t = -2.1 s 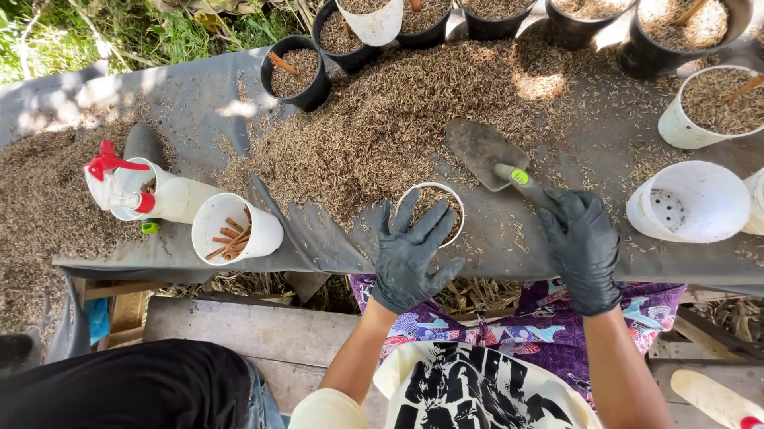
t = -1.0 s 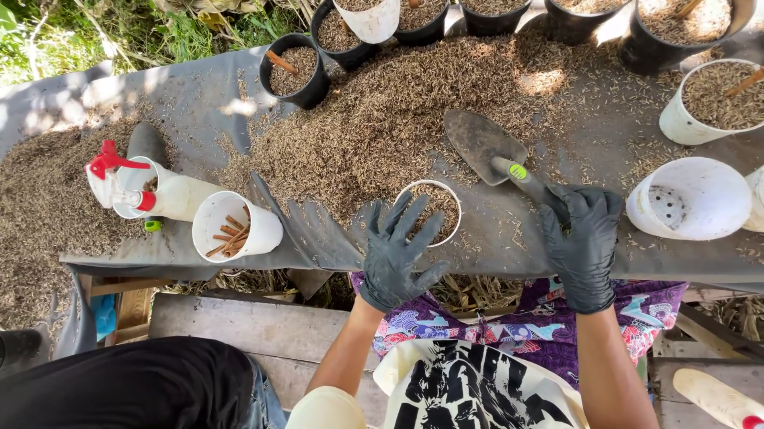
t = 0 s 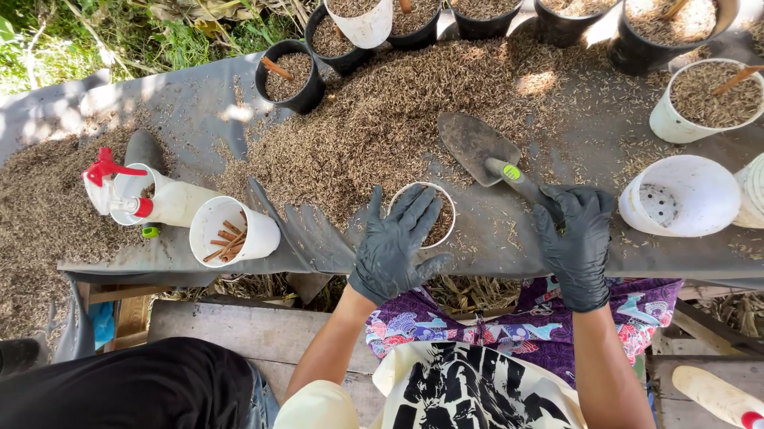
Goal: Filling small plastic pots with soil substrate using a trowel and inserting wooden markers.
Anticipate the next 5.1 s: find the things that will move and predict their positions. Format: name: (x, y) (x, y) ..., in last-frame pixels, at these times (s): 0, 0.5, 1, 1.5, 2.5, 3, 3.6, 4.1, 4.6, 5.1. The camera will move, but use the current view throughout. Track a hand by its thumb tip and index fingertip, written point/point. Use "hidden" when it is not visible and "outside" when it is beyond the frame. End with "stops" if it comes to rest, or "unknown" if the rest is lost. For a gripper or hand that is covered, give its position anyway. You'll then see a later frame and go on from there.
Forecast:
wooden marker stick: hidden hidden hidden hidden hidden hidden (224, 247) (193, 240) (385, 212) (400, 205)
left hand: (453, 261)/(444, 200) (449, 274)/(437, 221) (451, 276)/(446, 224) (460, 259)/(450, 203) (440, 275)/(434, 230) (348, 243)/(328, 219) (211, 256)/(211, 254) (158, 247)/(153, 250) (350, 211)/(362, 203) (387, 205)/(390, 188)

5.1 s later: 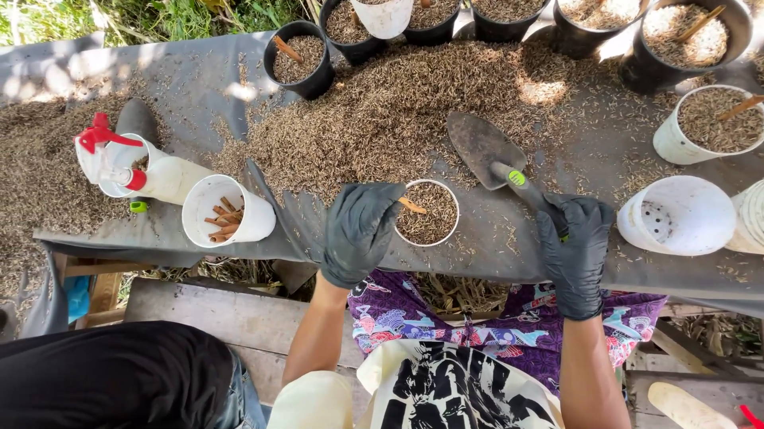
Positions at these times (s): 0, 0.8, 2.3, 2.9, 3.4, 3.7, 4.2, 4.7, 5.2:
wooden marker stick: (408, 204) hidden (432, 211) (436, 211) (431, 211) (437, 211) (432, 214) (436, 207) (425, 212)
left hand: (395, 203)/(401, 185) (428, 211)/(431, 194) (431, 249)/(400, 188) stops
right hand: (537, 209)/(551, 199) (437, 223)/(443, 194) (416, 212)/(415, 206) (421, 214)/(426, 206) (418, 217)/(430, 205) (419, 218)/(428, 210) (416, 220)/(432, 207) stops

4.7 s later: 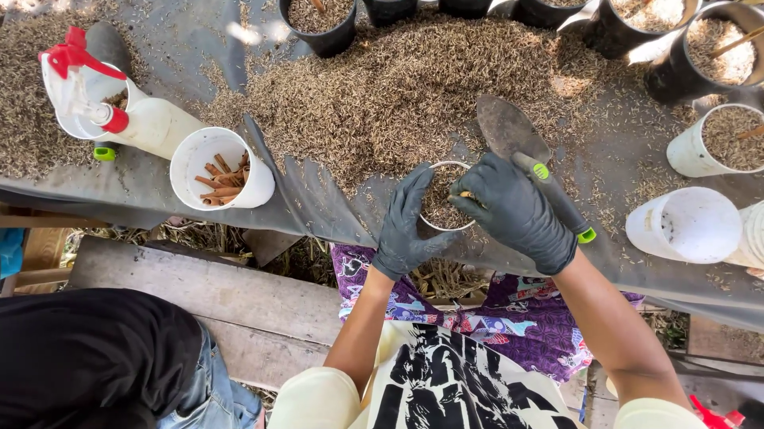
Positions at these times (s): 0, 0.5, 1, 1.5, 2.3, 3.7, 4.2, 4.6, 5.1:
left hand: (462, 233)/(432, 169) (462, 237)/(432, 170) (462, 239)/(434, 170) (449, 237)/(431, 187) (452, 257)/(457, 217) (451, 247)/(450, 215) (452, 247)/(449, 207) (449, 243)/(449, 197) (456, 244)/(450, 193)
right hand: (448, 203)/(462, 190) (441, 201)/(464, 194) (441, 208)/(464, 197) (480, 218)/(484, 186) (457, 241)/(454, 201) (456, 263)/(461, 218) (457, 257)/(453, 208) (458, 246)/(451, 199) (453, 253)/(449, 203)

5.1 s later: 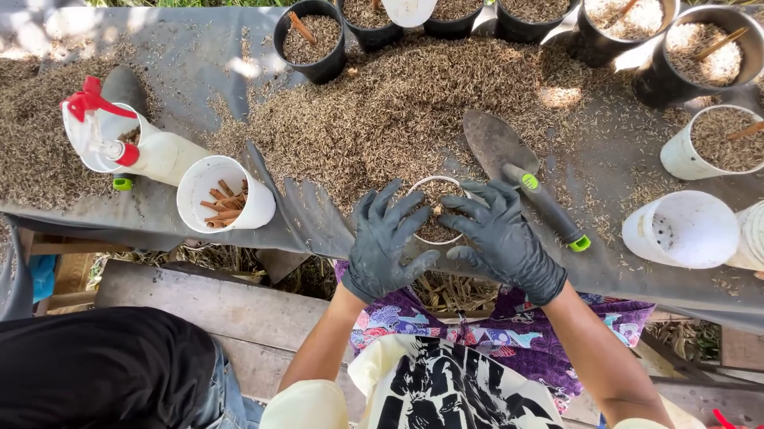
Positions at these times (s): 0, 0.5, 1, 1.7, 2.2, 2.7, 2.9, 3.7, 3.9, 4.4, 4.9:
left hand: (441, 255)/(432, 205) (441, 248)/(439, 191) (435, 249)/(426, 212) (435, 259)/(429, 222) (438, 254)/(433, 221) (436, 244)/(435, 200) (438, 244)/(434, 199) (429, 258)/(427, 232) (430, 253)/(430, 231) (442, 254)/(437, 222) (445, 260)/(442, 226)
right hand: (441, 264)/(435, 215) (450, 251)/(444, 201) (448, 270)/(453, 222) (441, 268)/(448, 222) (449, 248)/(445, 221) (453, 244)/(452, 201) (450, 243)/(448, 197) (447, 260)/(450, 212) (441, 265)/(447, 226) (434, 261)/(441, 220) (492, 249)/(490, 222)

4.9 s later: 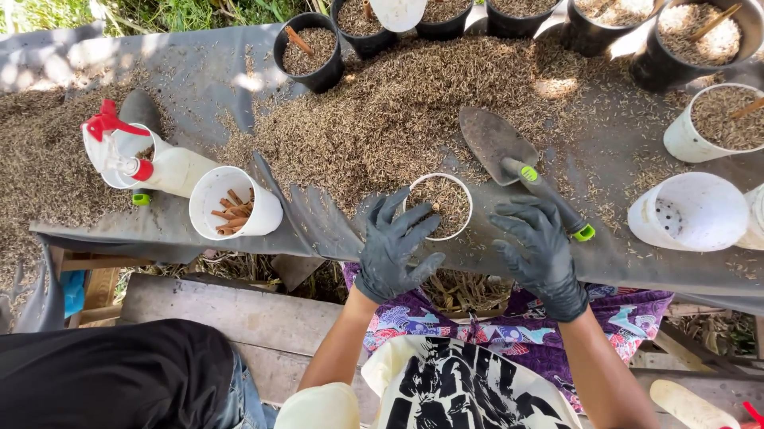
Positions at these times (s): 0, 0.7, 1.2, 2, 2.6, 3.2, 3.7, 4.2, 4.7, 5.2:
garden trowel with grey and green handle: (518, 168) (518, 168) (518, 163) (568, 123) (552, 170) (522, 215) (557, 152) (522, 171) (538, 209) (526, 163)
left hand: (444, 255)/(440, 222) (448, 251)/(432, 202) (444, 246)/(409, 200) (436, 245)/(408, 205) (440, 238)/(400, 190) (449, 243)/(406, 188) (451, 244)/(405, 186) (457, 236)/(402, 181) (458, 226)/(410, 176) (459, 226)/(436, 175)
right hand: (494, 243)/(491, 216) (529, 233)/(534, 228) (546, 196)/(553, 174) (591, 155)/(603, 139) (603, 215)/(572, 186) (592, 264)/(558, 226) (579, 190)/(601, 186) (562, 208)/(544, 183) (601, 266)/(594, 227) (558, 204)/(566, 184)

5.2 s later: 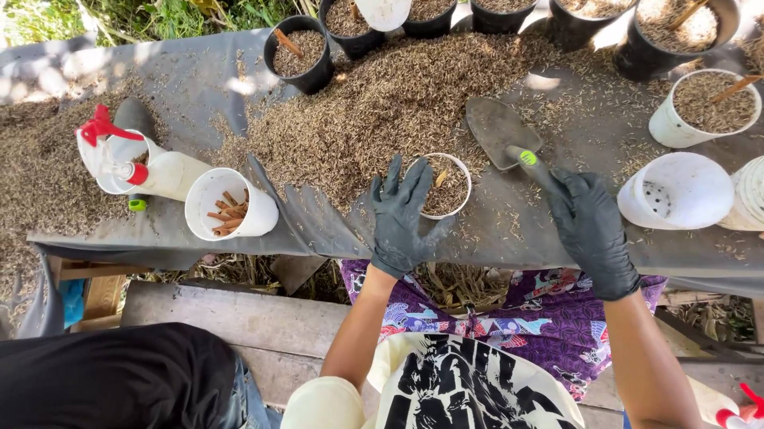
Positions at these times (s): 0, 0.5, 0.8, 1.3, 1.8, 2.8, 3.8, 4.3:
left hand: (454, 216)/(429, 165) (461, 244)/(446, 195) (458, 239)/(449, 195) (448, 235)/(435, 188) (440, 233)/(428, 185) (441, 219)/(430, 174) (444, 233)/(438, 202) (434, 232)/(427, 207)
right hand: (550, 191)/(558, 172) (449, 212)/(441, 161) (456, 228)/(451, 187) (449, 234)/(446, 180) (449, 243)/(447, 195) (442, 222)/(431, 176) (441, 244)/(439, 204) (443, 236)/(445, 204)

